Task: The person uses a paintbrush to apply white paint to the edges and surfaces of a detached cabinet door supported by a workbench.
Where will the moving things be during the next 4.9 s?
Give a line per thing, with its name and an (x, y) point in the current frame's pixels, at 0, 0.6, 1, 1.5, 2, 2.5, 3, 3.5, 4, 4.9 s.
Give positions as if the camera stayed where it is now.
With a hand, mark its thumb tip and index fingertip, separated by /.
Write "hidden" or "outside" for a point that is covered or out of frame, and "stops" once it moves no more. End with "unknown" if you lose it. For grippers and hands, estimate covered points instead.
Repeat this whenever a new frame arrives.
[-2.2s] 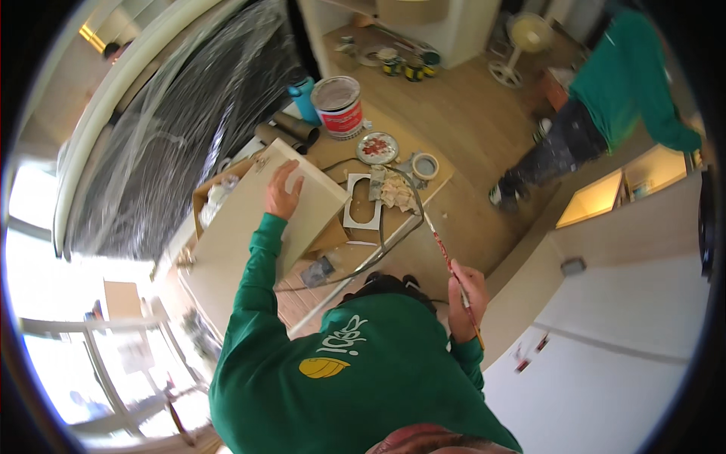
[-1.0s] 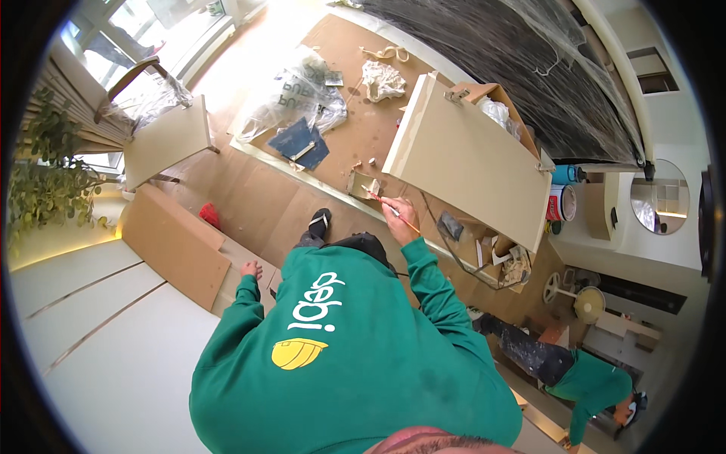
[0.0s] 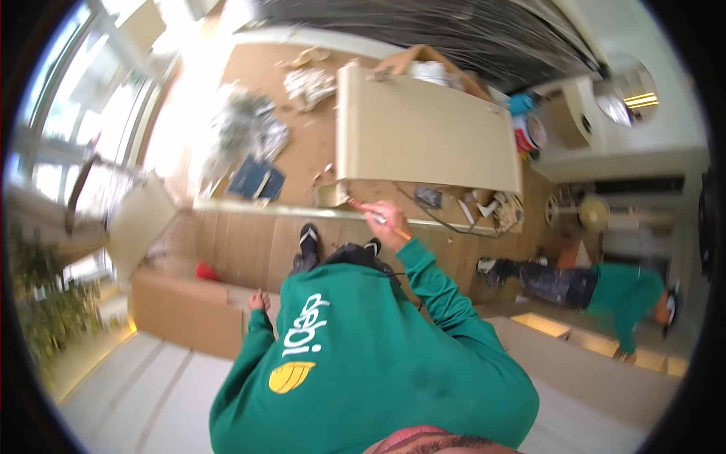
thin red paintbrush: (377, 217) (495, 274) (533, 278) (553, 220) (538, 160) (527, 140) (530, 138) (528, 138) (529, 138) (532, 143)
left hand: (259, 285)/(260, 289) (250, 173)/(245, 163) (452, 124)/(452, 115) (480, 70)/(477, 69) (484, 85)/(479, 85) (488, 90)/(483, 89) stops
right hand: (369, 215)/(365, 208) (492, 277)/(497, 267) (531, 283)/(533, 274) (551, 227)/(556, 217) (536, 167)/(541, 155) (525, 141)/(528, 129) (528, 138)/(530, 127) (526, 138)/(529, 127) (527, 136)/(530, 126) (530, 144)/(532, 131)

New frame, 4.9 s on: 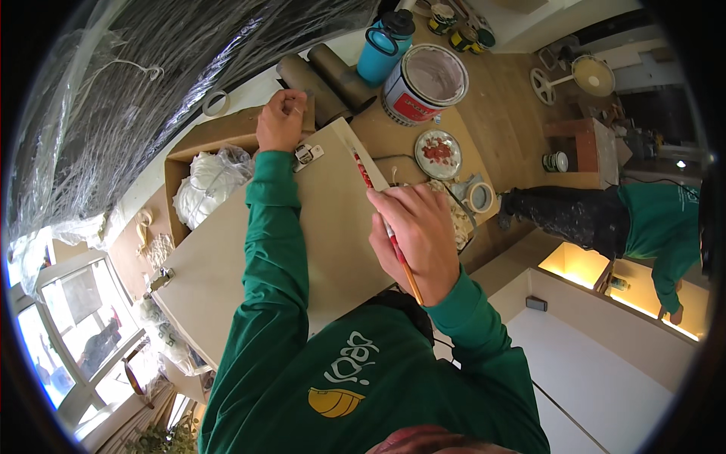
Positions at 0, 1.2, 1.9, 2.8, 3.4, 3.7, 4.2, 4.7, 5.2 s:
thin red paintbrush: (385, 221) (364, 208) (377, 232) (395, 258) (367, 214) (384, 239) (452, 314) (507, 357) (464, 378)
left hand: (301, 97)/(299, 98) (300, 98)/(299, 98) (298, 98)/(297, 97) (298, 99)/(298, 97) (300, 96)/(298, 98) (298, 99)/(296, 98) (261, 84)/(260, 78) (238, 193)/(230, 172) (343, 346)/(338, 341)
right hand: (386, 217)/(375, 189) (373, 220)/(358, 187) (385, 242)/(369, 205) (399, 268)/(386, 233) (371, 220)/(362, 190) (391, 256)/(381, 220) (455, 322)/(467, 302) (503, 362)/(511, 352) (463, 383)/(463, 373)

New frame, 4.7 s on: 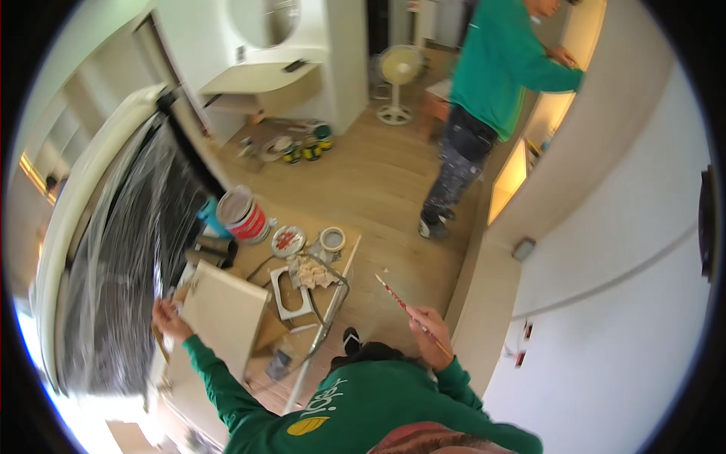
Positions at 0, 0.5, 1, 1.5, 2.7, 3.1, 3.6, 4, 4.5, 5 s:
thin red paintbrush: (413, 316) (381, 363) (272, 436) (266, 434) (299, 446) (385, 383) (387, 313) (307, 287) (232, 288) (226, 291)
left hand: (169, 299)/(164, 293) (339, 412)/(335, 411) outside outside outside (184, 407)/(182, 400) (167, 303)/(166, 297) (182, 272)/(180, 270) (189, 267)/(191, 267) (189, 267)/(191, 267)
right hand: (415, 323)/(412, 309) (386, 367)/(375, 358) (276, 439)/(268, 436) (266, 438)/(261, 434) (300, 453)/(294, 442) (387, 390)/(376, 377) (390, 319)/(381, 308) (310, 297)/(305, 279) (237, 295)/(225, 281) (229, 295)/(218, 281)

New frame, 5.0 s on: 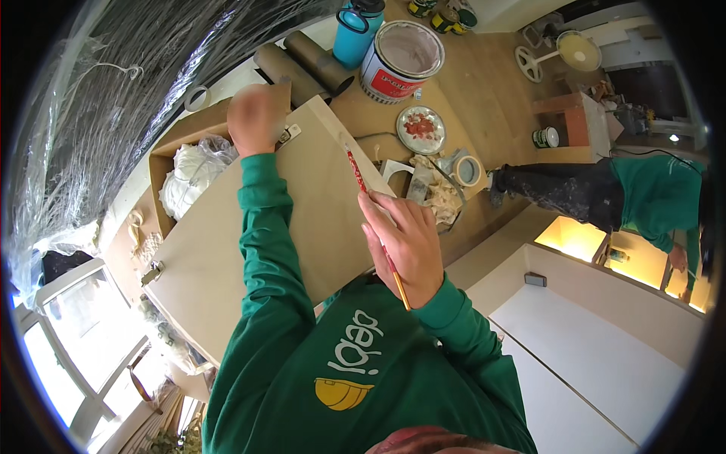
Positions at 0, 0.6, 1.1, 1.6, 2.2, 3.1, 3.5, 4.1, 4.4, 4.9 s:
thin red paintbrush: (375, 224) (378, 225) (385, 229) (396, 244) (354, 182) (358, 191) (374, 217) (401, 250) (419, 272) (538, 327)
left hand: (263, 92)/(263, 91) (264, 92)/(263, 90) (263, 92)/(263, 90) (263, 93)/(263, 92) (264, 92)/(265, 92) (264, 93)/(265, 93) (263, 92)/(264, 92) (261, 92)/(262, 91) (260, 92)/(259, 90) (244, 87)/(243, 83)
right hand: (372, 228)/(368, 196) (374, 229)/(370, 196) (385, 237)/(381, 205) (391, 246)/(390, 214) (352, 180)/(344, 149) (354, 186)/(348, 157) (371, 215)/(366, 184) (401, 254)/(397, 224) (417, 277)/(417, 250) (541, 330)/(538, 314)

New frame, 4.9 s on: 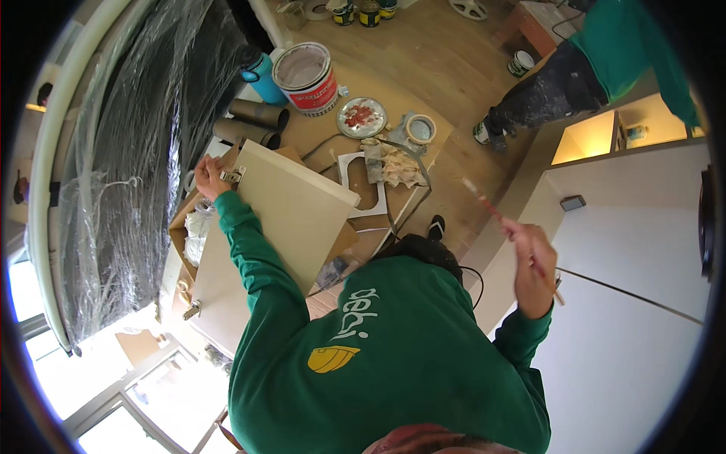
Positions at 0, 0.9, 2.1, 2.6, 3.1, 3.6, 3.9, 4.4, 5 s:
thin red paintbrush: (516, 237) (568, 165) (566, 152) (554, 150) (544, 156) (572, 163) (576, 177) (573, 171) (572, 165)
masking tape strip: (302, 170) (295, 173) (272, 168) (204, 137) (170, 75) (351, 93) (414, 145) (383, 169) (382, 167)
left hand: (207, 159)/(207, 156) (339, 206)/(338, 205) (241, 162)/(246, 168) (147, 114)/(152, 116) (136, 63)/(143, 63) (304, 17)/(304, 45) (370, 95)/(370, 108) (370, 164)/(367, 165) (375, 158)/(354, 166)
right hand: (520, 238)/(511, 223) (582, 168)/(564, 155) (577, 154)/(561, 146) (565, 152)/(549, 144) (554, 157)/(539, 146) (579, 167)/(567, 155) (585, 179)/(572, 167) (585, 173)/(571, 162) (581, 167)/(567, 154)

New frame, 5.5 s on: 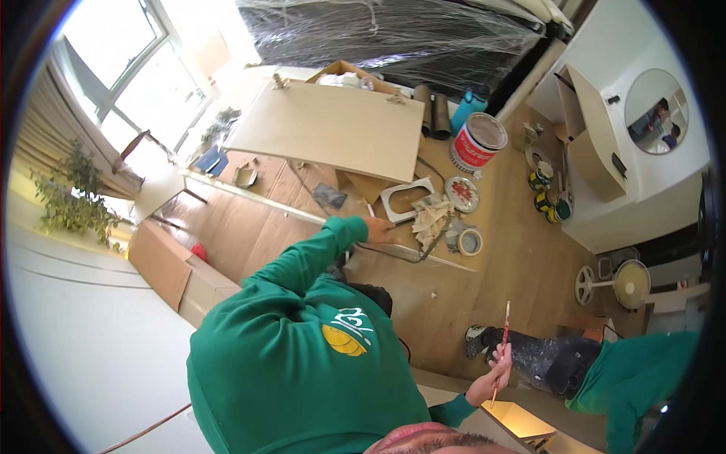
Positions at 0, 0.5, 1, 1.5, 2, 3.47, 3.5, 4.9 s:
thin red paintbrush: (501, 354) (463, 264) (303, 169) (301, 139) (299, 139) (388, 412) (390, 411) (497, 392)
masking tape strip: (245, 115) (245, 115) (245, 115) (252, 109) (207, 91) (459, 307) (475, 297) (440, 215)
left hand: (401, 239)/(393, 226) (251, 67)/(258, 70) (294, 84)/(297, 86) (289, 79)/(290, 80) (200, 88)/(199, 89) (430, 111)/(442, 117) (443, 119)/(453, 125) (425, 188)/(423, 183)
right hand: (510, 363)/(510, 347) (466, 288)/(471, 264) (287, 171)/(302, 165) (283, 150)/(291, 143) (281, 151)/(288, 142) (377, 393)/(390, 400) (378, 393)/(391, 401) (483, 377)/(495, 384)

